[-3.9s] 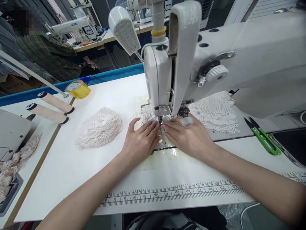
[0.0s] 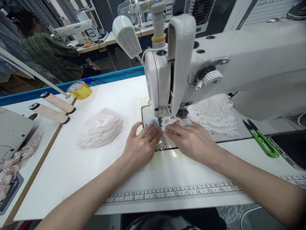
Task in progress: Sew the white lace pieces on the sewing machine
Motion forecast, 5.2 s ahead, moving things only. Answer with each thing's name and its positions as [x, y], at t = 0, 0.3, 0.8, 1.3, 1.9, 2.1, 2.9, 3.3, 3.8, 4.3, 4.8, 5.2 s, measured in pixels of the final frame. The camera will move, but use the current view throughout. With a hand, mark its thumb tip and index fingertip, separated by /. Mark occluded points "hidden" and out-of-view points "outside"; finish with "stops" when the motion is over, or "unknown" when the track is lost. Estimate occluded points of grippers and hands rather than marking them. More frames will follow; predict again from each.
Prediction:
white lace piece: [166, 125] [166, 124] [165, 123] [165, 122] [163, 123] [163, 123] [167, 144] [151, 170] [96, 134] [103, 121] [104, 124] [101, 126]
left hand: [155, 138]/[163, 133] [155, 136]/[163, 132] [154, 135]/[162, 129] [153, 133]/[160, 124] [152, 132]/[158, 121] [152, 132]/[158, 121] [158, 171]/[149, 177] [145, 183]/[148, 162] [72, 119]/[82, 120] [88, 113]/[92, 113] [88, 120]/[94, 116] unknown
right hand: [178, 131]/[167, 132] [178, 131]/[167, 132] [177, 131]/[166, 132] [175, 130]/[164, 128] [175, 128]/[166, 124] [171, 128]/[166, 122] [165, 146]/[160, 145] [150, 173]/[147, 167] [98, 129]/[94, 123] [104, 111]/[103, 108] [118, 113]/[109, 107] [166, 144]/[157, 146]

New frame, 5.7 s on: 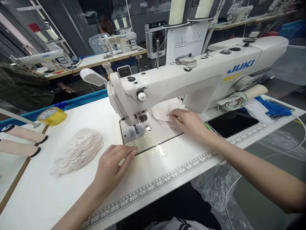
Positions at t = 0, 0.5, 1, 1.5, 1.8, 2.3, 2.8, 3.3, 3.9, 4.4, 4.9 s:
white lace piece: [167, 112] [145, 164] [152, 168] [145, 161] [142, 157] [141, 159] [141, 161] [141, 160] [146, 161] [148, 157] [145, 150]
left hand: [131, 152]/[137, 151] [143, 154]/[139, 146] [141, 151]/[138, 151] [132, 147]/[129, 148] [127, 150]/[128, 151] [128, 150]/[129, 152] [130, 153]/[134, 150] [130, 152]/[137, 145] [138, 152]/[136, 144] [139, 153]/[142, 147] [137, 148]/[139, 139]
right hand: [173, 116]/[170, 118] [149, 186]/[147, 191] [148, 147]/[149, 141] [137, 143]/[138, 146] [140, 143]/[134, 141] [140, 143]/[135, 146] [142, 152]/[137, 157] [142, 154]/[141, 158] [139, 140]/[139, 143] [153, 131]/[153, 132] [147, 136]/[145, 135]

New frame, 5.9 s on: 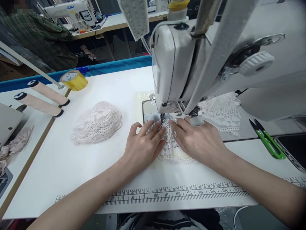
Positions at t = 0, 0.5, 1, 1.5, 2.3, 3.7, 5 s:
white lace piece: [170, 141] [171, 138] [169, 132] [171, 128] [168, 135] [165, 131] [161, 120]
left hand: [163, 137]/[166, 129] [162, 137]/[166, 128] [160, 140]/[160, 143] [163, 130]/[158, 138] [162, 144]/[169, 136] [161, 136]/[165, 137] [163, 141]/[167, 134]
right hand: [180, 128]/[175, 125] [178, 131]/[176, 130] [181, 137]/[181, 143] [180, 125]/[173, 126] [180, 137]/[171, 138] [175, 132]/[170, 134] [175, 129]/[171, 132]

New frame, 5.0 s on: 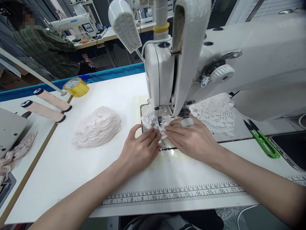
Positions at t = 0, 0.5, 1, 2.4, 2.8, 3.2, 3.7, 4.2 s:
white lace piece: [158, 123] [156, 118] [155, 116] [155, 115] [158, 137] [160, 139] [154, 139] [165, 145]
left hand: [160, 143]/[164, 136] [160, 139]/[162, 131] [160, 137]/[162, 129] [155, 130]/[156, 120] [155, 132]/[158, 129] [154, 132]/[160, 128] [153, 128]/[157, 121] [159, 140]/[164, 132]
right hand: [171, 131]/[167, 135] [169, 131]/[166, 127] [168, 130]/[166, 124] [170, 127]/[165, 124] [176, 131]/[163, 131] [175, 133]/[165, 135] [166, 140]/[158, 140] [174, 133]/[166, 133]

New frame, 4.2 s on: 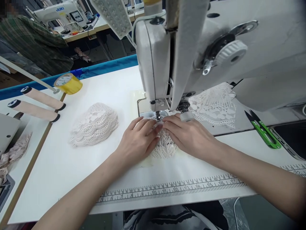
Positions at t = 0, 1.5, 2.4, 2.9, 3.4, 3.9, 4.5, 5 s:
white lace piece: [164, 140] [161, 128] [162, 134] [161, 129] [159, 125] [157, 119] [154, 114] [150, 109]
left hand: [157, 136]/[162, 127] [157, 145]/[159, 141] [154, 142]/[162, 130] [152, 138]/[161, 128] [153, 136]/[161, 126] [156, 135]/[162, 126] [157, 136]/[160, 127] [157, 129]/[157, 116]
right hand: [172, 127]/[164, 128] [171, 135]/[165, 135] [174, 131]/[166, 136] [174, 127]/[164, 131] [172, 128]/[162, 129] [171, 127]/[163, 127] [166, 129]/[164, 128] [164, 127]/[161, 121]

